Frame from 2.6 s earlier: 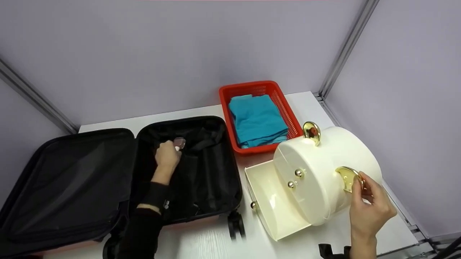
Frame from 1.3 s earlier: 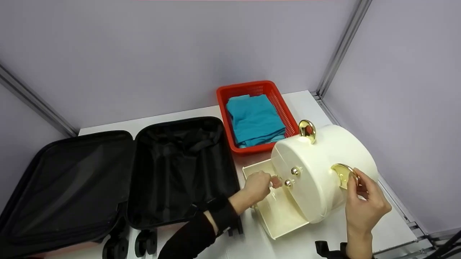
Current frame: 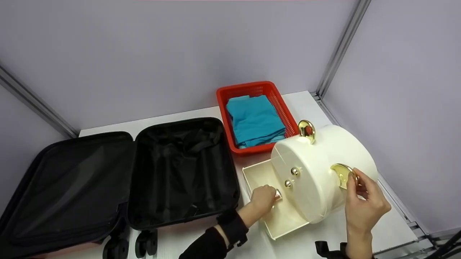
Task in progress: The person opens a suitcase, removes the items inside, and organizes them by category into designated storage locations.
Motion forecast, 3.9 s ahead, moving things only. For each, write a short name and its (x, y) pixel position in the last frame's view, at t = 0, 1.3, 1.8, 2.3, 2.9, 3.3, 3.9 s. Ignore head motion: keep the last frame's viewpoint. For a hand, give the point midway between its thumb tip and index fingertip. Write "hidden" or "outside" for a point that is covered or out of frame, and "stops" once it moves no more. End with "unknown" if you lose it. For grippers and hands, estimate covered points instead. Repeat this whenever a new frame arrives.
cream organizer drawer with gold knob: (274, 201) (274, 200) (276, 199) (283, 197) (287, 194) stops
left hand: (273, 198) (250, 207) (252, 205) (264, 200) (277, 195) (280, 193) unknown

